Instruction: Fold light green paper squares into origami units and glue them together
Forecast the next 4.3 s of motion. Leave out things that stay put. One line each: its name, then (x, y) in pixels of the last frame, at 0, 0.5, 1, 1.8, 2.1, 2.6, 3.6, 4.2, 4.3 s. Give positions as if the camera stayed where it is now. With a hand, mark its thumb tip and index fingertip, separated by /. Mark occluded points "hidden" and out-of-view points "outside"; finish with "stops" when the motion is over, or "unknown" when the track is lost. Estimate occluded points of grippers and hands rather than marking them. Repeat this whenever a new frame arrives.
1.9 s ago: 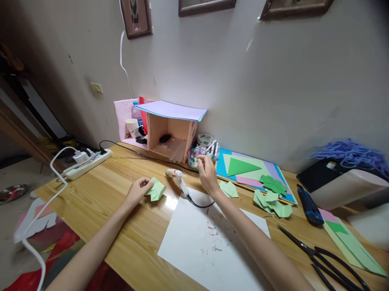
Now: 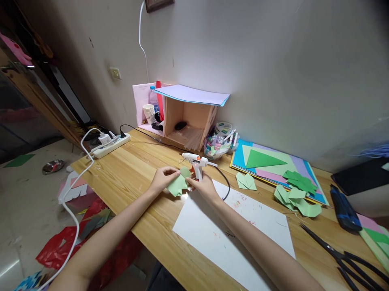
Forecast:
light green origami unit: (179, 184) (170, 177) (171, 178) (170, 178) (170, 177) (169, 175) (168, 174) (172, 173) (172, 173)
left hand: (181, 173)/(180, 173) (168, 168)/(168, 170) (169, 170)/(169, 171) (169, 170)/(169, 172) (168, 170)/(168, 171) (167, 168)/(167, 169) (166, 167)/(166, 168) (170, 165)/(170, 167) (171, 165)/(170, 167)
right hand: (188, 177)/(190, 174) (192, 177)/(188, 182) (191, 178)/(188, 183) (191, 178)/(187, 178) (191, 178)/(187, 181) (191, 178)/(187, 177) (191, 178)/(187, 180) (191, 167)/(191, 169) (190, 170)/(192, 168)

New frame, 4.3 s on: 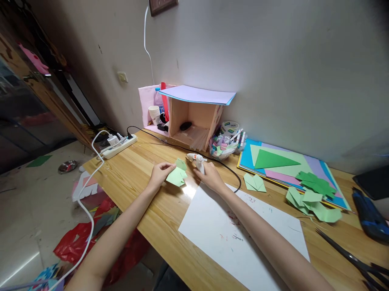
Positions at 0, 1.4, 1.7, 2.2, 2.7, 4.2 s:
light green origami unit: (177, 174) (187, 181) (187, 182) (186, 182) (187, 185) (189, 192)
left hand: (176, 166)/(175, 168) (186, 182)/(189, 183) (186, 182)/(188, 185) (186, 180)/(187, 184) (187, 182)/(188, 186) (190, 191)/(185, 193)
right hand: (196, 171)/(198, 169) (199, 184)/(191, 177) (198, 184)/(191, 179) (198, 186)/(191, 181) (193, 187)/(193, 189) (193, 185)/(196, 190)

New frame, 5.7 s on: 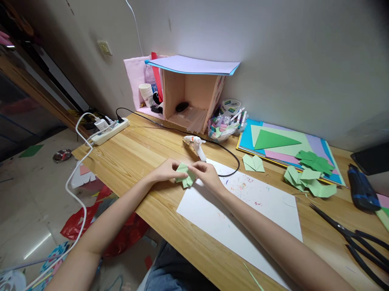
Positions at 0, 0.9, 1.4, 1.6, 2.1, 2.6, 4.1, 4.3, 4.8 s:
light green origami unit: (185, 175) (183, 170) (184, 168) (185, 168) (184, 169) (209, 174) (256, 163) stops
left hand: (187, 176)/(183, 178) (183, 172)/(187, 171) (177, 160)/(181, 159) (174, 151)/(173, 151) (187, 174)/(187, 168) (215, 176)/(217, 177) (247, 190)/(245, 191) (245, 193)/(241, 191) (247, 183)/(243, 178)
right hand: (190, 168)/(189, 172) (189, 169)/(190, 172) (193, 164)/(190, 170) (193, 165)/(190, 169) (193, 164)/(190, 168) (237, 170)/(232, 174) (295, 176)/(292, 168) (294, 182)/(291, 170) (299, 171)/(295, 170)

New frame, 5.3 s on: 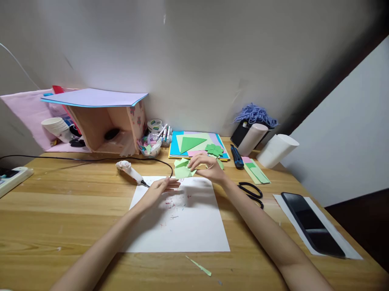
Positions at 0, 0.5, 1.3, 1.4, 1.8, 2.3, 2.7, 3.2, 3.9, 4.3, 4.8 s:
light green origami unit: (185, 170) (162, 192) (102, 194) (105, 193) (108, 195) (106, 195) (107, 196) (108, 197) (108, 197) (108, 196) (106, 195)
left hand: (172, 179)/(179, 181) (159, 183)/(164, 179) (102, 186)/(102, 191) (104, 187)/(104, 191) (108, 189)/(107, 194) (107, 190)/(104, 196) (107, 190)/(102, 198) (108, 191)/(105, 197) (108, 190)/(106, 196) (107, 190)/(106, 194) (105, 188)/(105, 192)
right hand: (193, 171)/(192, 173) (175, 192)/(173, 194) (127, 179)/(131, 180) (129, 177)/(133, 181) (127, 184)/(128, 189) (129, 181)/(128, 189) (128, 183)/(128, 190) (129, 183)/(131, 191) stops

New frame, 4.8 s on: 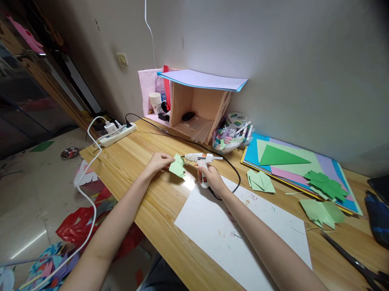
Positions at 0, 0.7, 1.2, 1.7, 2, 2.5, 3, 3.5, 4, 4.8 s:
white hot glue gun: (202, 161) (203, 160) (204, 152) stops
light green origami unit: (177, 167) (178, 165) (177, 161) (181, 162) (183, 166) (185, 173) (190, 172) (186, 171) (185, 171) (187, 166)
left hand: (177, 160)/(175, 163) (177, 158)/(175, 160) (177, 154)/(174, 157) (178, 154)/(177, 157) (181, 155)/(180, 158) (185, 161)/(184, 164) (184, 170)/(184, 175) (182, 167)/(185, 169) (182, 166)/(184, 169) (187, 172)/(187, 170)
right hand: (199, 167)/(199, 176) (200, 166)/(198, 173) (201, 161)/(201, 164) (207, 168)/(215, 158) (199, 170)/(201, 163) (197, 168)/(196, 167) (202, 169)/(200, 165) (199, 172)/(194, 169) (197, 173)/(191, 171) (198, 171)/(194, 169)

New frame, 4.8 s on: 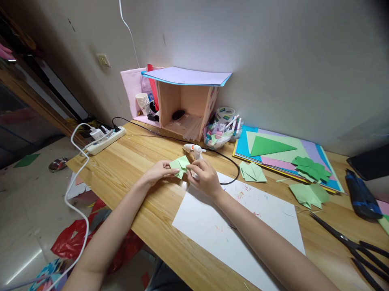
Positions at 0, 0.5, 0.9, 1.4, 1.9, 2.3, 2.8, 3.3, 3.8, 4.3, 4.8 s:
light green origami unit: (180, 166) (182, 176) (183, 176) (183, 175) (182, 175) (183, 174) (182, 177) (180, 168) stops
left hand: (180, 172)/(180, 170) (181, 178)/(182, 179) (181, 178)/(182, 178) (181, 178)/(181, 179) (187, 177)/(185, 175) (188, 181)/(186, 174) (186, 184)/(187, 175) (181, 173)/(181, 167) stops
right hand: (191, 170)/(187, 168) (186, 176)/(186, 176) (186, 173)/(191, 178) (185, 174)/(192, 178) (187, 171)/(189, 175) (186, 173)/(188, 173) (186, 171)/(187, 176) (186, 171)/(186, 177) (183, 178)/(183, 177) (185, 177)/(183, 177) (183, 177)/(182, 180)

